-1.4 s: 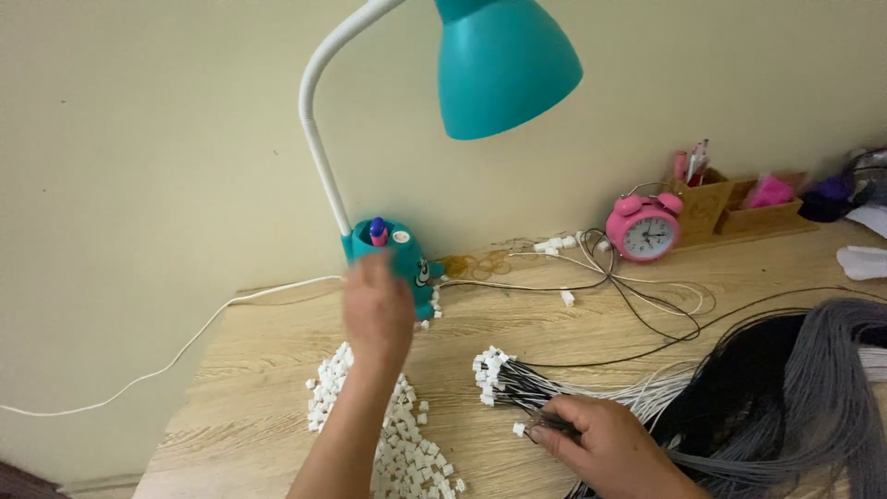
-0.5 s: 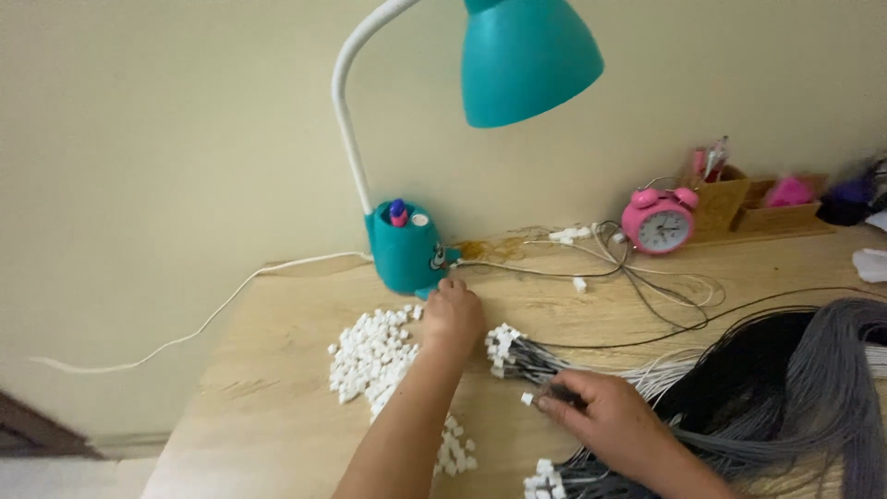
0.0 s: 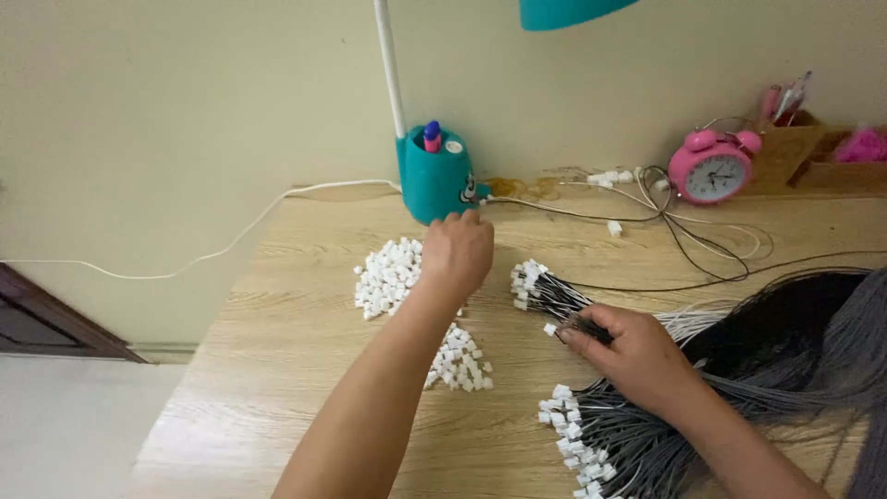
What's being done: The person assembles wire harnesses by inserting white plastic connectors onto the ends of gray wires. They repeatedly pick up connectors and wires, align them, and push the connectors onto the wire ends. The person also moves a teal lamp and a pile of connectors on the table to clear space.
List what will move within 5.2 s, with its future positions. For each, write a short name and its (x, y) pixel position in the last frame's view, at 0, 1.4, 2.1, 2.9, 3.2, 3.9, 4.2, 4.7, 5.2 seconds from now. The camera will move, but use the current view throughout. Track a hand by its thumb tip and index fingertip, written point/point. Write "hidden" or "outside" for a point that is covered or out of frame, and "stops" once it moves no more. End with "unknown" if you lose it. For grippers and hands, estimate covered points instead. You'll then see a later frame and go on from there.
bunch of gray wires: (588, 327) (606, 320) (608, 348) (582, 355) (582, 361) (562, 392) (555, 398) (563, 400) (554, 403)
bundle of black and white wires with connectors: (547, 291) (547, 291) (550, 339) (555, 402) (532, 392) stops
white connector with wires: (550, 330) (562, 396) hidden hidden hidden hidden hidden hidden hidden
left hand: (476, 243)/(481, 243) (551, 383)/(559, 385) (544, 459)/(547, 459) (528, 364)/(518, 339) (501, 379)/(492, 365) outside (514, 425)/(517, 421) (512, 413)/(503, 396) (550, 430)/(547, 439)
right hand: (565, 335)/(574, 339) (584, 326)/(575, 323) (596, 355)/(613, 373) (569, 362)/(560, 367) (570, 377)/(569, 385) (556, 412)/(563, 417) (555, 419)/(568, 423) (568, 415)/(573, 413) (553, 426)/(567, 418)

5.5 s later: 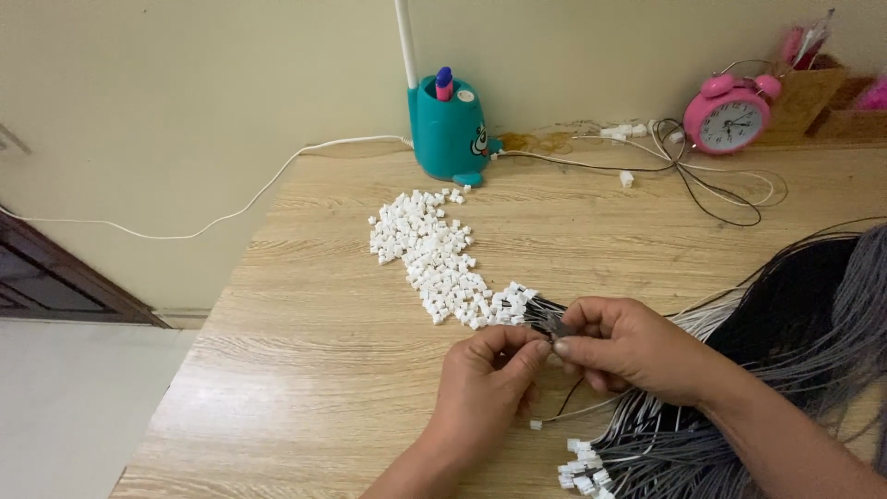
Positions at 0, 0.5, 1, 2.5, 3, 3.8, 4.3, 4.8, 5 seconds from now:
bunch of gray wires: (560, 327) (574, 306) (571, 299) (585, 314) (585, 314) (585, 330) stops
white connector with wires: hidden hidden (504, 314) (534, 330) (540, 328) (531, 317) stops
left hand: (545, 345)/(548, 352) (506, 322)/(507, 315) (522, 325)/(509, 296) (540, 339)/(534, 319) (537, 325)/(540, 340) stops
right hand: (557, 351)/(564, 349) (563, 329)/(573, 336) (561, 318)/(575, 332) (566, 327)/(566, 325) (569, 330)/(558, 323) (562, 338)/(565, 342) stops

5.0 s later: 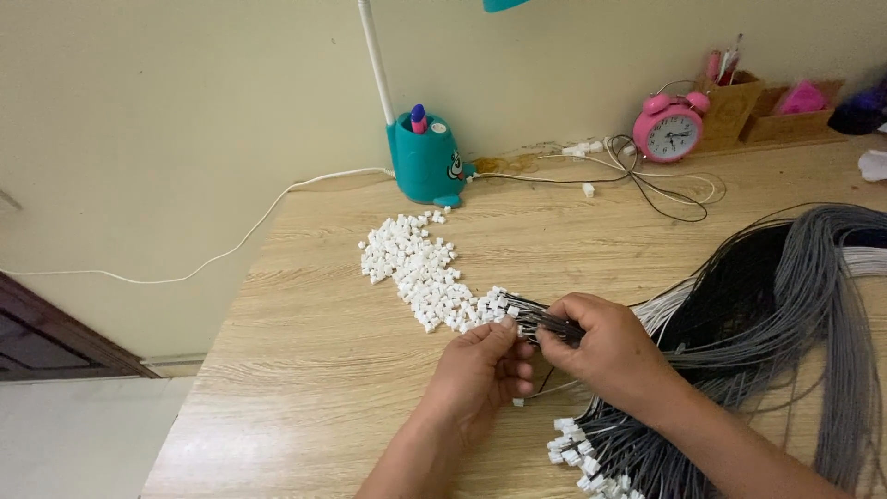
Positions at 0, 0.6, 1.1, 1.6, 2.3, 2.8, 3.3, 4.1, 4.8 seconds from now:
white connector with wires: (513, 313) (519, 324) (523, 340) (528, 357) stops
white connector with wires: hidden hidden hidden (497, 310) (515, 325) (516, 325) (516, 326) (524, 329) (535, 333)
left hand: (516, 321)/(517, 338) (521, 326)/(528, 346) (530, 354)/(537, 363) (507, 319)/(501, 297) (523, 327)/(521, 320) (523, 325)/(529, 331) (517, 329)/(520, 315) (526, 333)/(527, 319) (529, 339)/(535, 331)

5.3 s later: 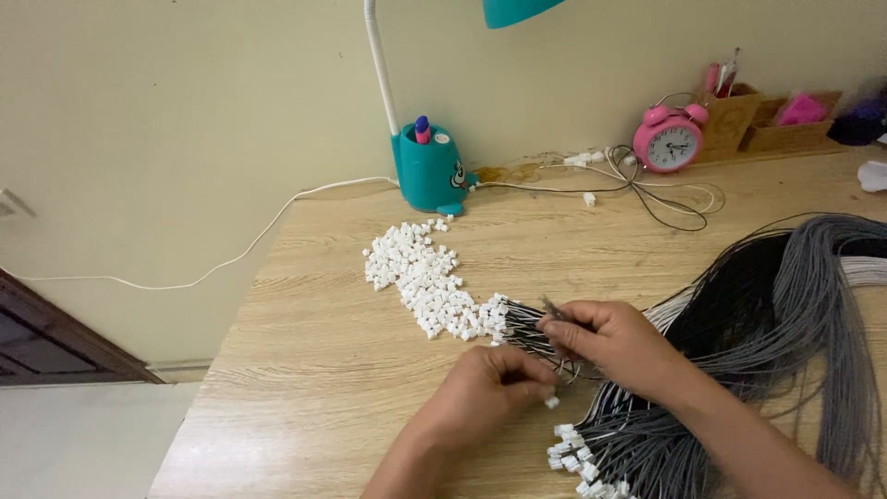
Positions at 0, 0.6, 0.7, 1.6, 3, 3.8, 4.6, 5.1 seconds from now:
left hand: (551, 387)/(557, 384) (494, 321)/(493, 307) (495, 320)/(497, 310) (501, 330)/(518, 326) (524, 329)/(528, 331) (511, 333)/(503, 314) (524, 338)/(512, 323) (522, 337)/(512, 319)

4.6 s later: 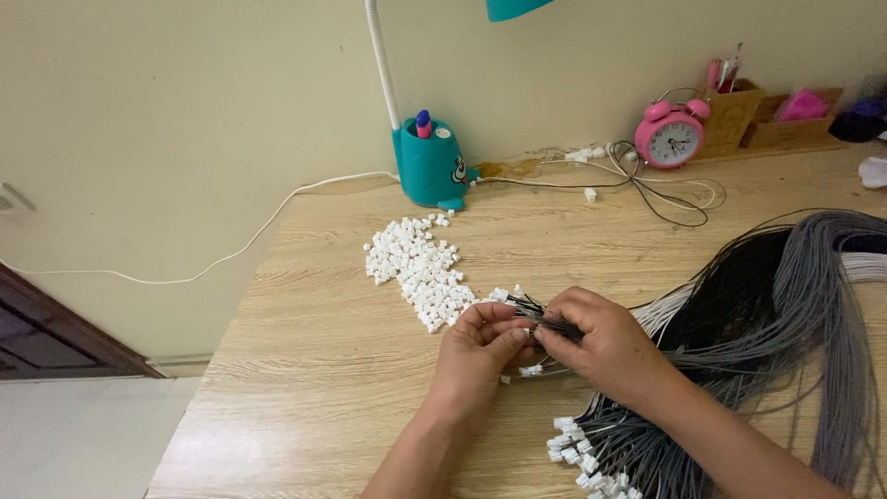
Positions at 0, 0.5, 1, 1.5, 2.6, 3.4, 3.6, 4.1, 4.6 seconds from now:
bunch of gray wires: (557, 326) (560, 306) (558, 307) (554, 317) (563, 304) (548, 328) (551, 326) stops
left hand: (524, 332)/(513, 317) (523, 331)/(512, 313) (503, 313)/(502, 301) (514, 305)/(513, 285) (503, 357)/(507, 378) (486, 358)/(499, 346) (491, 358)/(511, 353) (500, 352)/(499, 348) (518, 335)/(518, 329)
right hand: (539, 333)/(542, 331) (545, 315)/(537, 317) (544, 316)/(539, 336) (543, 323)/(544, 339) (550, 313)/(549, 340) (541, 338)/(540, 354) (544, 333)/(541, 346) (541, 336)/(557, 355) (541, 336)/(542, 354)

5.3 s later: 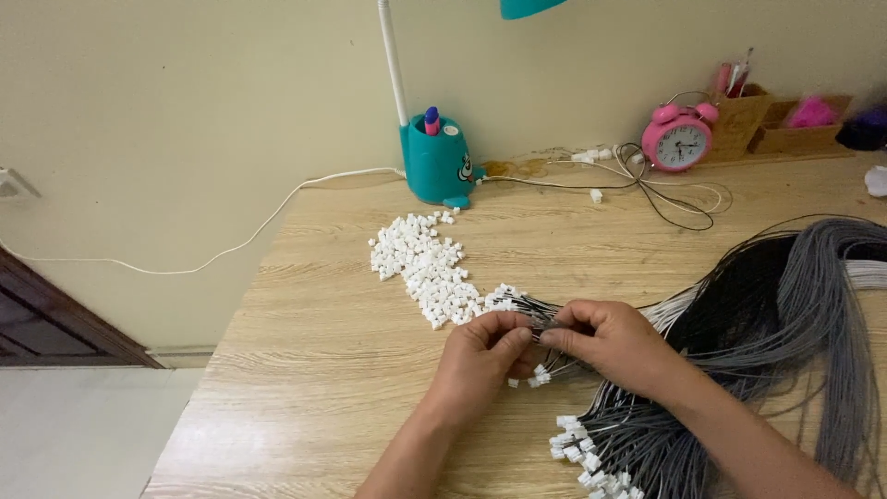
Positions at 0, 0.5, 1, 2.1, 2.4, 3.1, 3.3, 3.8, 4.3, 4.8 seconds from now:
white connector with wires: hidden hidden (521, 329) (520, 331) (521, 330) (520, 329) (523, 330) (523, 329) (529, 333) (531, 370)
left hand: (528, 330)/(534, 331) (528, 329)/(535, 330) (519, 330)/(524, 326) (518, 335)/(521, 325) (519, 334)/(522, 325) (519, 332)/(522, 324) (521, 332)/(522, 325) (523, 332)/(525, 327) (527, 336)/(529, 331) (531, 378)/(534, 365)

